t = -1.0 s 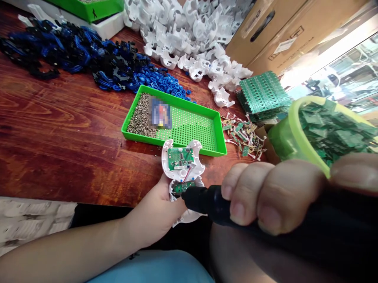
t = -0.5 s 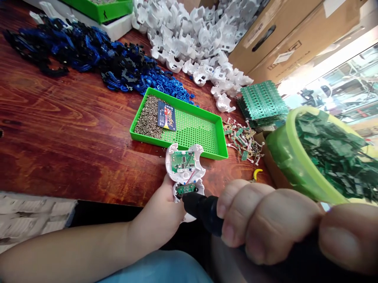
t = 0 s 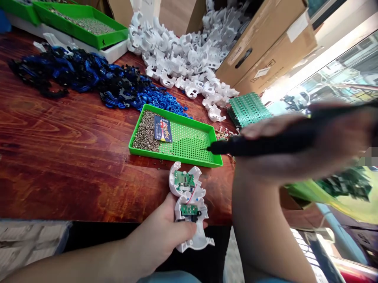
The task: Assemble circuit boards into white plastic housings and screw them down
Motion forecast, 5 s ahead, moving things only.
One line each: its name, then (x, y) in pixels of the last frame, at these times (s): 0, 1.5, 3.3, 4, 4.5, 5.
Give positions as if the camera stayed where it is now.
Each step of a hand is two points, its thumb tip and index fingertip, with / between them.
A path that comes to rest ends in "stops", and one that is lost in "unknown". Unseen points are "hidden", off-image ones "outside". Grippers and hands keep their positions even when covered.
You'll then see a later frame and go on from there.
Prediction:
black electric screwdriver: (295, 138) hidden outside stops
white plastic housing with circuit boards: (189, 204) (186, 204) (200, 278) outside (237, 265) (243, 257)
left hand: (202, 225)/(201, 195) (197, 209)/(190, 184) outside/(212, 255) outside/(229, 254) (232, 279)/(236, 249) (228, 273)/(238, 274)

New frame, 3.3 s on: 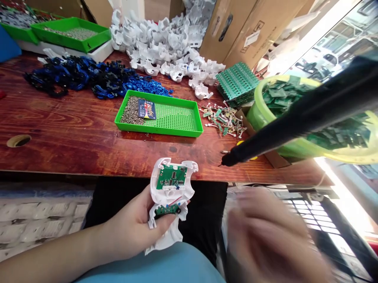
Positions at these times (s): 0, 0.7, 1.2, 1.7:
white plastic housing with circuit boards: (170, 200) (191, 209) (208, 198) (221, 200)
left hand: (179, 209)/(183, 189) (200, 221)/(201, 192) (207, 211)/(213, 193) (209, 213)/(218, 213)

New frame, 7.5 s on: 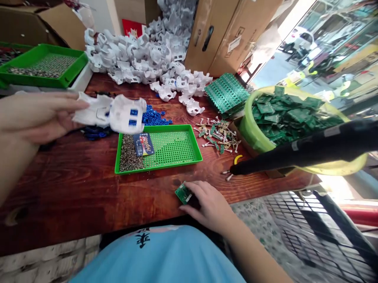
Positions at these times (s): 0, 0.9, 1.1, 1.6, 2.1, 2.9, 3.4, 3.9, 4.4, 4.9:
white plastic housing: (110, 112) (133, 193) (143, 196) (140, 197) (136, 201) (126, 214) (123, 223) (125, 226) (124, 226) (105, 221)
green circuit board: (184, 193) (162, 187) (149, 179) (150, 178) (145, 178) (136, 185) (123, 198) (127, 202) (127, 202) (104, 197)
left hand: (88, 114)/(98, 112) (125, 224)/(132, 188) (140, 224)/(140, 190) (140, 220)/(136, 188) (139, 226)/(131, 184) (113, 253)/(126, 187) (123, 200)/(130, 185) (129, 205)/(131, 193) (130, 204)/(132, 192) (106, 206)/(109, 190)
right hand: (185, 206)/(184, 186) (171, 202)/(166, 201) (154, 196)/(152, 193) (153, 194)/(152, 191) (149, 194)/(147, 193) (141, 200)/(140, 199) (133, 213)/(128, 204) (133, 203)/(139, 195) (133, 202)/(139, 195) (133, 162)/(135, 156)

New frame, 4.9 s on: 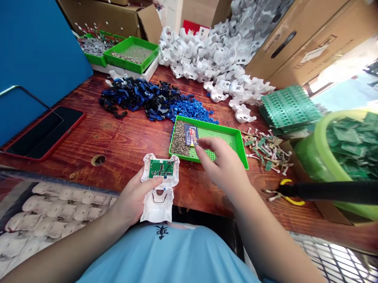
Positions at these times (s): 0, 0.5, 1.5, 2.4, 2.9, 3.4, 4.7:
white plastic housing: (159, 189) (153, 184) (163, 180) (185, 201) (195, 196) (207, 190) (207, 190)
green circuit board: (161, 169) (156, 166) (158, 163) (185, 182) (194, 179) (205, 175) (205, 175)
small blue plastic button: hidden hidden (169, 185) hidden hidden (206, 195) (206, 195)
small green circuit board with wire: hidden hidden hidden hidden hidden (342, 231) (219, 205)
left hand: (165, 177)/(164, 165) (150, 176)/(153, 168) (167, 199)/(158, 167) (198, 202)/(196, 185) unknown
right hand: (194, 148)/(193, 143) (160, 115)/(159, 115) (171, 186)/(170, 184) unknown

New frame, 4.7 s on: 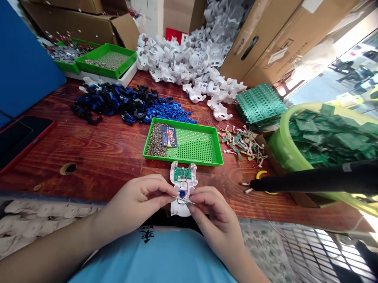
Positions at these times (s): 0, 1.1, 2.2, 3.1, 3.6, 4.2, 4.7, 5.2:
small green circuit board with wire: (185, 200) (192, 180) (191, 171) (183, 191) (183, 191) (181, 190) (180, 187) (178, 185)
black plastic bracket: hidden hidden (173, 171) (177, 193) stops
left hand: (174, 196)/(181, 198) (131, 121)/(131, 116) (178, 172)/(182, 167) (182, 196)/(185, 188) (179, 197)/(182, 188) (179, 193)/(182, 186) (181, 187)/(181, 184) (179, 187)/(179, 183)
right hand: (193, 207)/(190, 202) (200, 189)/(200, 182) (196, 182)/(197, 173) (193, 194)/(186, 190) (193, 192)/(187, 189) (192, 195)/(182, 189) (191, 194)/(183, 189) (188, 189)/(182, 185)

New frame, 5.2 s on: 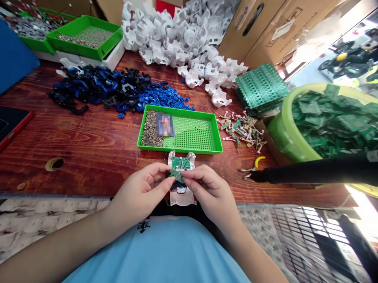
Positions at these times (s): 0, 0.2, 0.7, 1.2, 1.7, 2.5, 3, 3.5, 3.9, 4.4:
white plastic housing: (182, 178) (182, 178) (182, 178) (182, 178) (182, 178) (182, 178) (184, 179) (181, 185) (180, 184) (175, 181)
small green circuit board with wire: (177, 175) (176, 175) (177, 176) (178, 179) (177, 178) (188, 163) (185, 189) (181, 195) (178, 193) (171, 189)
black plastic bracket: (175, 183) (174, 183) (174, 184) (174, 186) (175, 185) (189, 168) (186, 196) (184, 204) (180, 202) (168, 193)
left hand: (177, 178)/(177, 174) (177, 176)/(176, 173) (179, 177)/(177, 174) (179, 177)/(177, 172) (179, 178)/(178, 172) (168, 188)/(171, 175) (184, 179)/(187, 176) (180, 177)/(181, 172) (177, 174)/(182, 170) (179, 188)/(176, 167)
right hand: (187, 180)/(180, 176) (187, 181)/(179, 176) (191, 185)/(180, 176) (190, 186)/(181, 177) (188, 197)/(182, 176) (193, 177)/(194, 161) (193, 203)/(188, 185) (191, 211)/(186, 192) (190, 208)/(184, 191) (180, 204)/(176, 188)

